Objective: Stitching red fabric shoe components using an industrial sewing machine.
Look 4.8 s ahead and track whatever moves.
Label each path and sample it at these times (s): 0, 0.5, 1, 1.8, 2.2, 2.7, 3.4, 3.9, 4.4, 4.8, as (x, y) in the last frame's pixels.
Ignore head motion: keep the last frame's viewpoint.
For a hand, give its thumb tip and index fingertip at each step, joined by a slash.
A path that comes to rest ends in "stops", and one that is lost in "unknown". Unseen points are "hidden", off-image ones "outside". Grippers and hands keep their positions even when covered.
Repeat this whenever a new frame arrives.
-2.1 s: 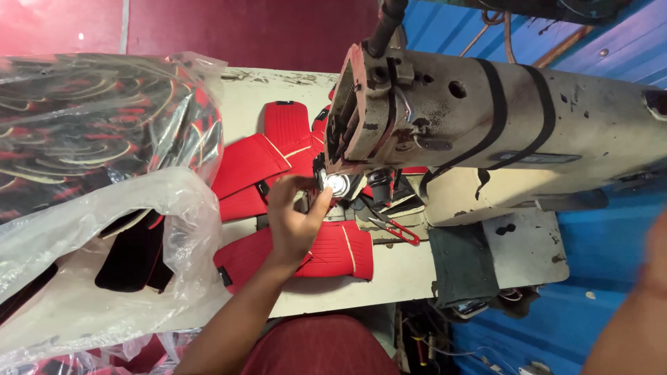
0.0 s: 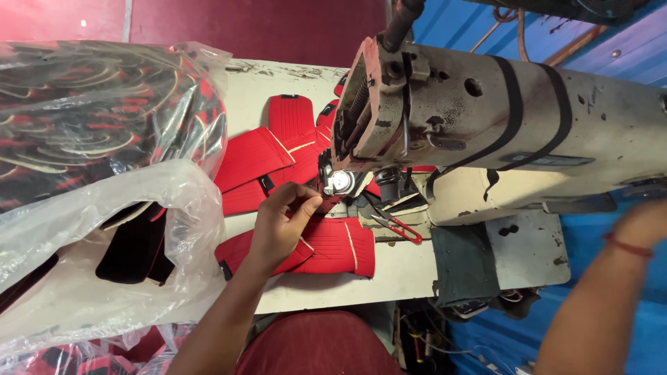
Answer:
red fabric shoe tongue: (325, 247) (325, 247) (325, 247) (325, 247) (325, 247) (325, 247) (325, 247) (325, 247) (325, 247) (289, 258)
shiny metal needle plate: (360, 184) (360, 184) (360, 184) (360, 184) (359, 185) (356, 185) (341, 186) (326, 187) stops
left hand: (317, 201)/(314, 201) (314, 220)/(311, 219) (307, 251)/(303, 251) (307, 222)/(311, 225) (326, 240)/(321, 237) (332, 249)/(327, 248) (339, 263)/(334, 261) (338, 275)/(338, 270) (272, 279)/(283, 283) (258, 267)/(265, 273)

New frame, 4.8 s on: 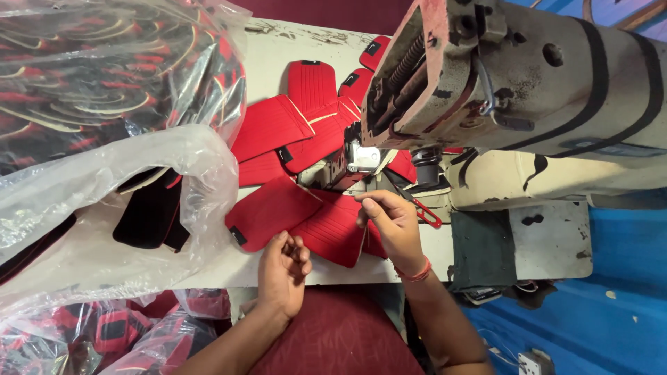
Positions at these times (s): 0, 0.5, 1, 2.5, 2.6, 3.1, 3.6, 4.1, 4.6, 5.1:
red fabric shoe tongue: (273, 213) (268, 211) (298, 200) (297, 132) (298, 130) (322, 126) (324, 127) (320, 115) (332, 124) (325, 133)
red fabric shoe tongue: (329, 229) (329, 244) stops
left hand: (282, 236)/(289, 243) (281, 235)/(292, 232) (309, 227)/(316, 209) (317, 176)/(323, 173) (311, 168)/(323, 167) (351, 165)/(348, 158) (319, 155)/(331, 151) (338, 160)/(338, 145) (324, 153)/(330, 157) (342, 172)/(342, 163)
right hand: (367, 203)/(357, 202) (297, 216)/(297, 182) (345, 220)/(333, 207) (365, 170)/(368, 163) (373, 172)/(374, 168) (407, 181)/(400, 182) (387, 167)/(382, 174) (381, 163)/(380, 157) stops

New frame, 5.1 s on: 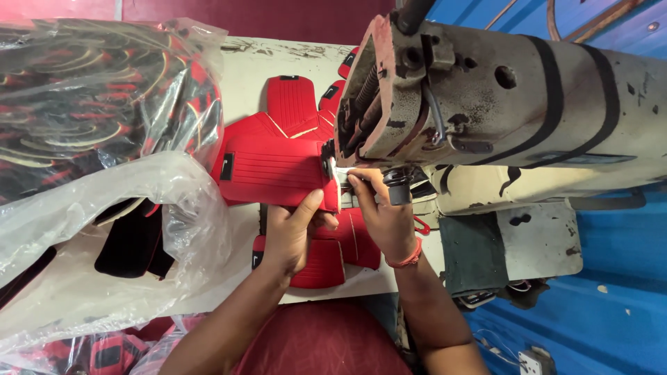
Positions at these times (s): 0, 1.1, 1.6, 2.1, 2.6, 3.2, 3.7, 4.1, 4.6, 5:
red fabric shoe tongue: (277, 173) (278, 158) (275, 152) (265, 151) (343, 235) (362, 223) (368, 216) (372, 215) (374, 215) (375, 209)
left hand: (318, 193)/(318, 183) (317, 174)/(321, 169) (309, 164)/(314, 165) (239, 172)/(245, 148) (292, 248)/(300, 233) (307, 178)/(308, 181) (322, 203)/(318, 182) (330, 209)/(327, 186) (329, 204)/(325, 183) (322, 206)/(322, 192)
right hand: (354, 180)/(352, 172) (363, 180)/(357, 169) (368, 181)/(375, 175) (365, 222)/(368, 215) (367, 254)/(354, 229) (387, 228)/(385, 205) (401, 217)/(405, 199) (399, 231)/(417, 194) (401, 231)/(416, 193) (403, 223)/(420, 185)

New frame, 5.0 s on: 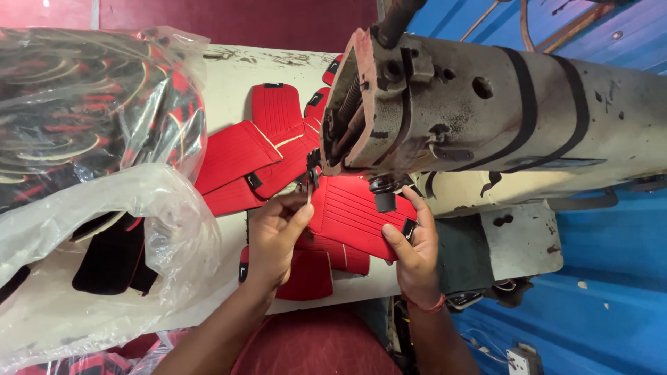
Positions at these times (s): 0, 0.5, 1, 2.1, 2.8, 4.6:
red fabric shoe tongue: (361, 214) (357, 201) (354, 194) (312, 136) (298, 140) (279, 165)
left hand: (308, 212)/(308, 198) (307, 208)/(304, 200) (303, 191)/(287, 194) (307, 153)/(315, 148) (292, 163)/(297, 149) (297, 197)/(299, 190)
right hand: (388, 227)/(405, 188) (389, 204)/(401, 166) (394, 187)/(396, 166) (384, 156)/(389, 136) (369, 170)/(380, 144) outside

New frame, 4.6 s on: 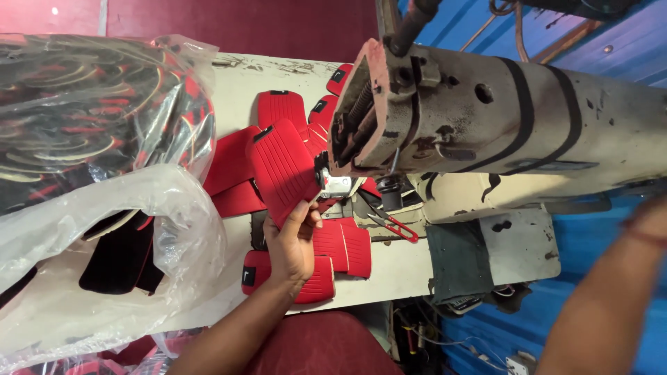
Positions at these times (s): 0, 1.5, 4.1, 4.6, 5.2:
red fabric shoe tongue: (285, 172) (277, 202) (267, 136) stops
red fabric shoe tongue: (305, 283) (305, 283) (305, 283) (294, 274) (255, 211)
left hand: (301, 203)/(303, 196) (297, 218)/(286, 206) (281, 175)/(275, 187) (330, 335)/(323, 323) (294, 225)/(299, 216)
right hand: outside (349, 270)/(349, 266) unknown

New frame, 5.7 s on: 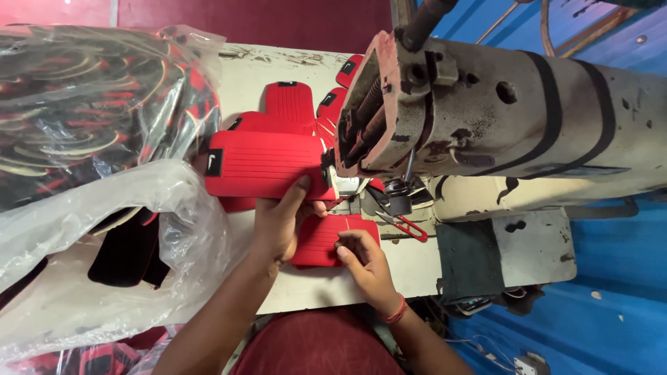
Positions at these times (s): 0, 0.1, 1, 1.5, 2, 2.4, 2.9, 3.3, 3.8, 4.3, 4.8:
red fabric shoe tongue: (265, 124) (265, 124) hidden hidden (306, 118) stops
red fabric shoe tongue: (269, 166) (268, 166) (272, 152) (263, 157) (263, 157) (263, 157) (262, 155) (265, 158) (273, 139) (245, 207) (309, 238)
red-handled thread snips: (404, 225) (404, 225) (411, 234) (401, 185) (397, 205) (395, 219) (393, 232) (393, 233) (393, 231) (392, 228) (398, 233)
left hand: (303, 179)/(310, 176) (304, 180)/(309, 175) (309, 183)/(312, 174) (304, 167)/(301, 150) (308, 167)/(311, 155) (316, 177)/(316, 163) (252, 187)/(262, 161) (252, 169)/(253, 154) (260, 154)/(262, 143) (274, 230)/(273, 211) (270, 216)/(282, 205)
right hand: (342, 251)/(340, 237) (342, 251)/(340, 238) (410, 235)/(417, 233) (395, 187)/(397, 173) (379, 190)/(386, 177) (383, 191)/(388, 179) (391, 241)/(398, 225) (389, 242)/(397, 224) (389, 240)/(396, 225) (389, 245)/(392, 233) (333, 271)/(343, 229)

